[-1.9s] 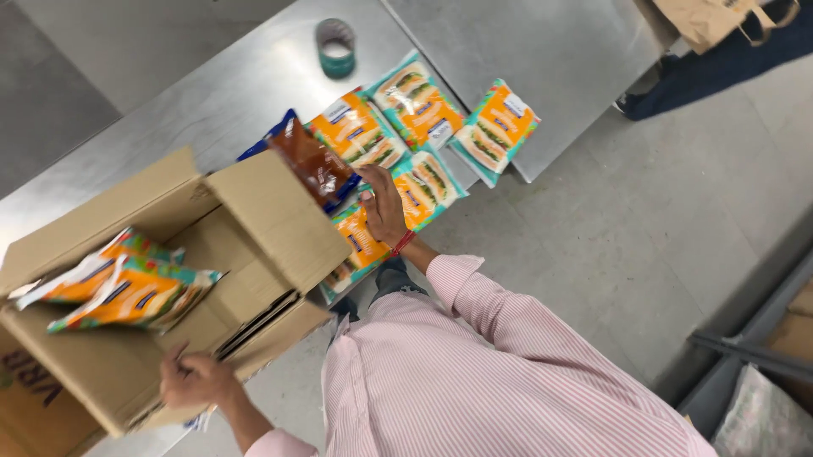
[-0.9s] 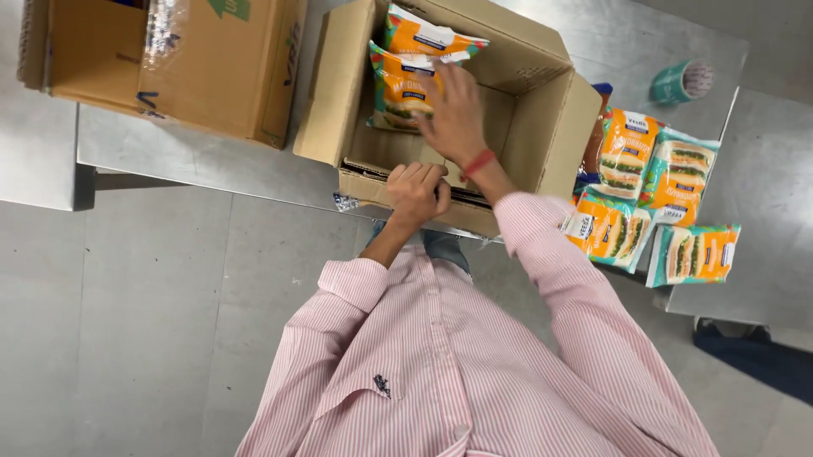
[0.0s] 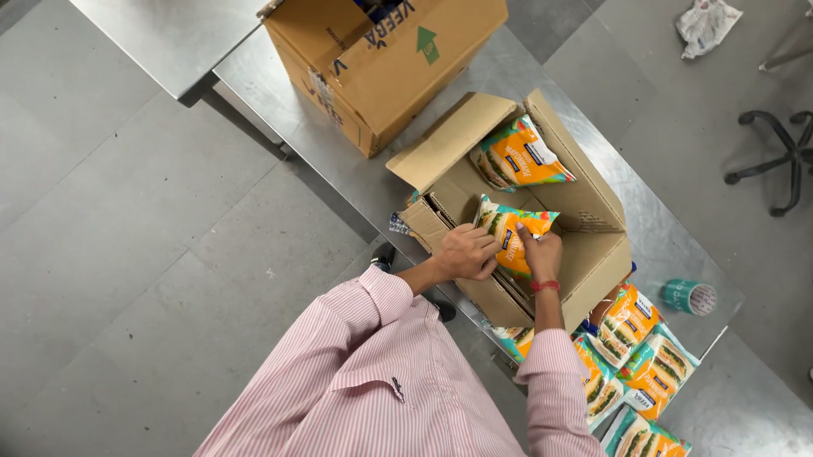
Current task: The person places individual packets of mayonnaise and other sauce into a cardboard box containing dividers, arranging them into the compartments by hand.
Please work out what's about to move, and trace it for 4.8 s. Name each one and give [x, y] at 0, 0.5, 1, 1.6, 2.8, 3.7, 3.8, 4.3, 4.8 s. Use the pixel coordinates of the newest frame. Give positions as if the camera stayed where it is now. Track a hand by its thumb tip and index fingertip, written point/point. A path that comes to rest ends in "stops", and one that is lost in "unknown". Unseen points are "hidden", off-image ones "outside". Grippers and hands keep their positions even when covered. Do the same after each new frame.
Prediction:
open brown cardboard box: [521, 209] [532, 209] [544, 216] [534, 208] [545, 215] [522, 201] [522, 200] [518, 206] [514, 209]
orange and teal mayonnaise packet: [511, 236] [571, 298] [645, 402] [598, 380] stops
orange and teal mayonnaise packet: [518, 155] [518, 155] [518, 155] [518, 155] [518, 155] [490, 169] [488, 176] [536, 256] [669, 368]
left hand: [493, 258]/[490, 252] [490, 256]/[500, 254] [491, 247]/[499, 251] [488, 241]/[493, 242] [493, 246]/[502, 244] [489, 251]/[488, 247] [491, 252]/[491, 249] [486, 252]/[488, 248] [483, 254]/[484, 251]
right hand: [516, 225]/[523, 236] [604, 312]/[599, 313] [675, 401]/[665, 408] [666, 412]/[685, 420] [656, 321]/[649, 316] [477, 185]/[504, 183] [478, 191]/[501, 190] [536, 255]/[549, 247] [678, 358]/[709, 362]

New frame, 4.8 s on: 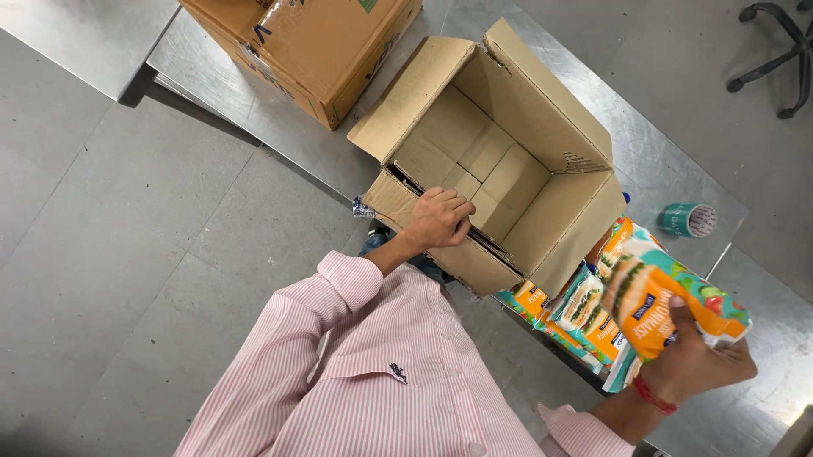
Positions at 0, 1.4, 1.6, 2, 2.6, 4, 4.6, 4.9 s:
open brown cardboard box: [489, 165] [503, 164] [491, 165] [489, 164] [511, 163] [504, 164] [504, 164] [506, 156]
cardboard cross divider: [451, 216] [451, 216] [451, 216] [457, 216] [462, 218] [475, 171] [516, 175] [531, 162]
orange and teal mayonnaise packet: [661, 305] [619, 259] [603, 261] stops
left hand: [463, 217]/[464, 214] [472, 209]/[471, 205] [470, 212]/[469, 209] [472, 215]/[470, 211] [474, 213]/[482, 209] [491, 192]/[483, 176] [538, 181]/[526, 123] [530, 184]/[559, 126]
right hand: [669, 294]/[701, 294] [619, 239]/[621, 230] [662, 269]/[647, 256] [523, 228]/[523, 229] [520, 227]/[521, 237] [527, 205]/[524, 197] [555, 187]/[557, 174] [576, 194]/[575, 177]

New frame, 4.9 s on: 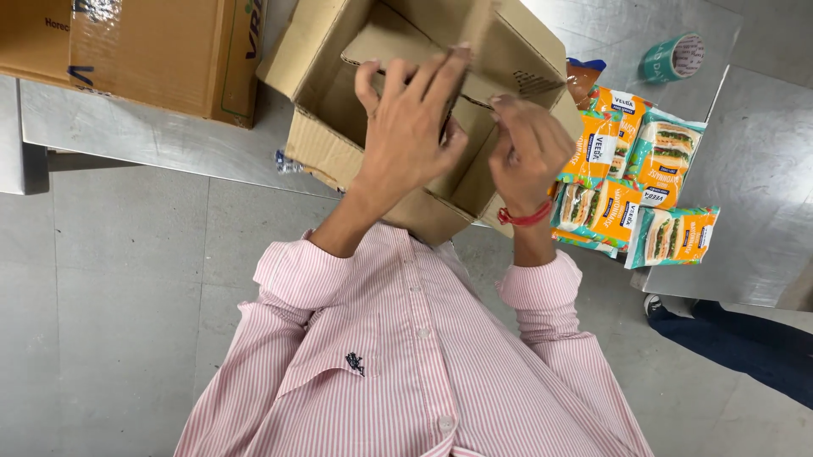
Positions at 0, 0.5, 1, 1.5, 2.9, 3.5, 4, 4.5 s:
cardboard cross divider: [455, 91] [473, 91] [458, 107] [450, 99] [429, 97] stops
left hand: [454, 126]/[456, 48] [452, 109]/[481, 74] [432, 112]/[462, 96] [441, 102]/[449, 98] [415, 143]/[403, 132] [414, 139]/[401, 133] [412, 140]/[399, 135] [430, 146]/[405, 122]
right hand: [509, 117]/[498, 100] [512, 128]/[511, 114] [478, 149]/[482, 136] [420, 144]/[442, 114] [435, 63]/[456, 90] [447, 149]/[461, 116] [489, 137]/[483, 118] [480, 136]/[494, 111]

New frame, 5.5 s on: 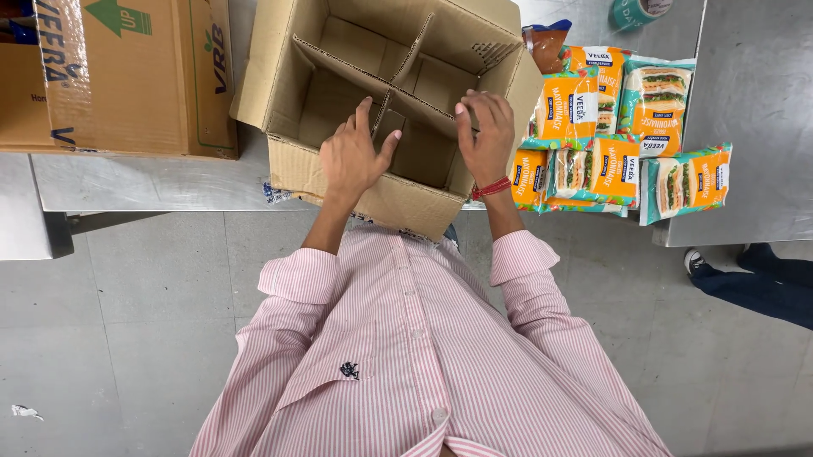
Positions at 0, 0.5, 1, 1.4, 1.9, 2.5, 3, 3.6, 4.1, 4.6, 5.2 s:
open brown cardboard box: [387, 102] [403, 105] [412, 92] [433, 93] [399, 85] [398, 103] stops
cardboard cross divider: [390, 89] [407, 90] stops
orange and teal mayonnaise packet: [561, 109] [561, 109] [561, 109] [563, 106] [598, 114] [660, 131] [559, 182] [512, 177] [524, 165] [477, 103] [428, 144]
left hand: [399, 133]/[364, 98] [384, 131]/[373, 113] [418, 147]/[409, 134] [513, 186]/[495, 149] [503, 152]/[488, 124] [580, 175]/[575, 126] [535, 196]/[521, 168] [496, 180]/[496, 175] [477, 158]/[479, 170] [408, 86]/[430, 74] [404, 96]/[420, 93]
right hand: [459, 107]/[465, 105] [496, 180]/[498, 167] [590, 151]/[597, 146] [575, 97]/[586, 97] [610, 96]/[605, 110] [788, 110]/[743, 98] [600, 194]/[580, 158] [564, 178]/[528, 154] [550, 177]/[536, 135] [506, 117]/[508, 60] [450, 142]/[436, 145]

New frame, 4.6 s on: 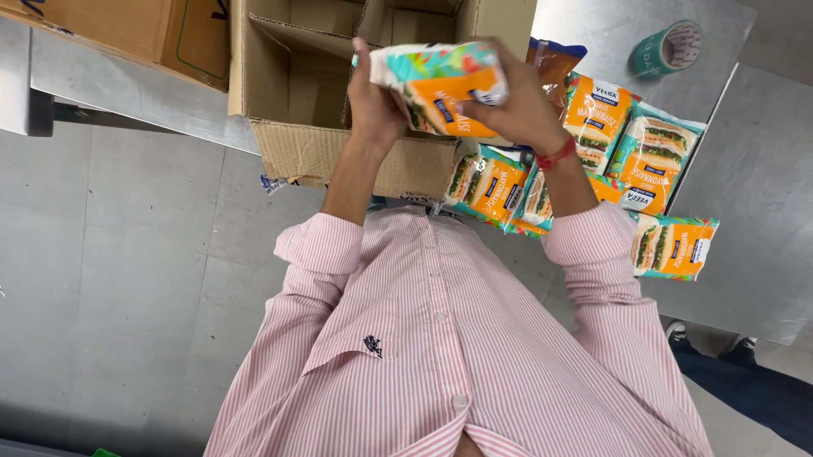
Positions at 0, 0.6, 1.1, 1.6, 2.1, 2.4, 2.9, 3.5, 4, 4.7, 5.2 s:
orange and teal mayonnaise packet: [565, 201] [565, 201] [565, 201] [573, 198] [567, 194] [585, 170] [409, 131] [417, 103] [406, 150] [406, 158] [397, 164]
orange and teal mayonnaise packet: [438, 89] [401, 124] [392, 143] [404, 162] [405, 174] [409, 174] [396, 194] [397, 167] [401, 176] stops
left hand: [375, 52]/[407, 49] [383, 67]/[403, 70] [417, 134]/[413, 146] [422, 141]/[418, 152] [428, 154]/[423, 160] [424, 153]/[418, 159] [421, 163]/[413, 163] [428, 191]/[418, 174] [426, 136]/[416, 131] [454, 131]/[430, 151] [441, 134]/[425, 142]
right hand: [453, 106]/[467, 48] [420, 128]/[408, 128] [421, 137]/[421, 126] [604, 197]/[634, 204] [589, 179]/[599, 180] [585, 163]/[602, 175] [442, 150]/[468, 143] [424, 126]/[437, 122] [404, 176]/[400, 168] [527, 144]/[533, 141] [603, 206]/[610, 219]

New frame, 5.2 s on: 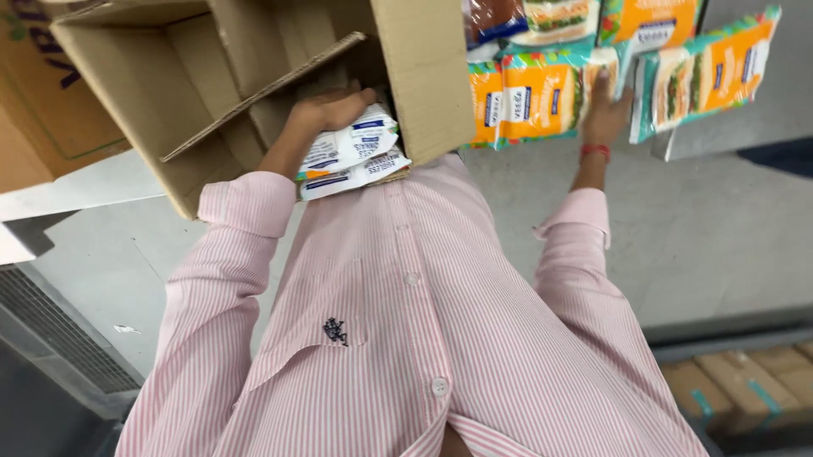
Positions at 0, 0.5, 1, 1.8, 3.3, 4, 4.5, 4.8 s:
cardboard cross divider: [254, 102] [254, 102] [254, 102] [234, 100] [274, 93] [274, 103] [272, 92] [272, 90]
orange and teal mayonnaise packet: [349, 143] [361, 145] [330, 140] [323, 165] [323, 165] [323, 165] [315, 165] [318, 151]
orange and teal mayonnaise packet: [556, 96] [616, 106] [330, 117] [308, 106] [325, 124] [317, 129] stops
left hand: [375, 96]/[365, 104] [376, 113]/[365, 96] [381, 123]/[376, 106] [296, 33]/[271, 13] [332, 86]/[330, 72] [330, 99]/[338, 71] [349, 97]/[338, 71] [344, 95]/[337, 68]
right hand: [607, 73]/[622, 80] [628, 90]/[642, 72] [350, 139]/[349, 108] [321, 137]/[301, 117] [359, 118]/[339, 107] [354, 68]/[342, 56] [342, 183]/[330, 160] [364, 151]/[346, 147]

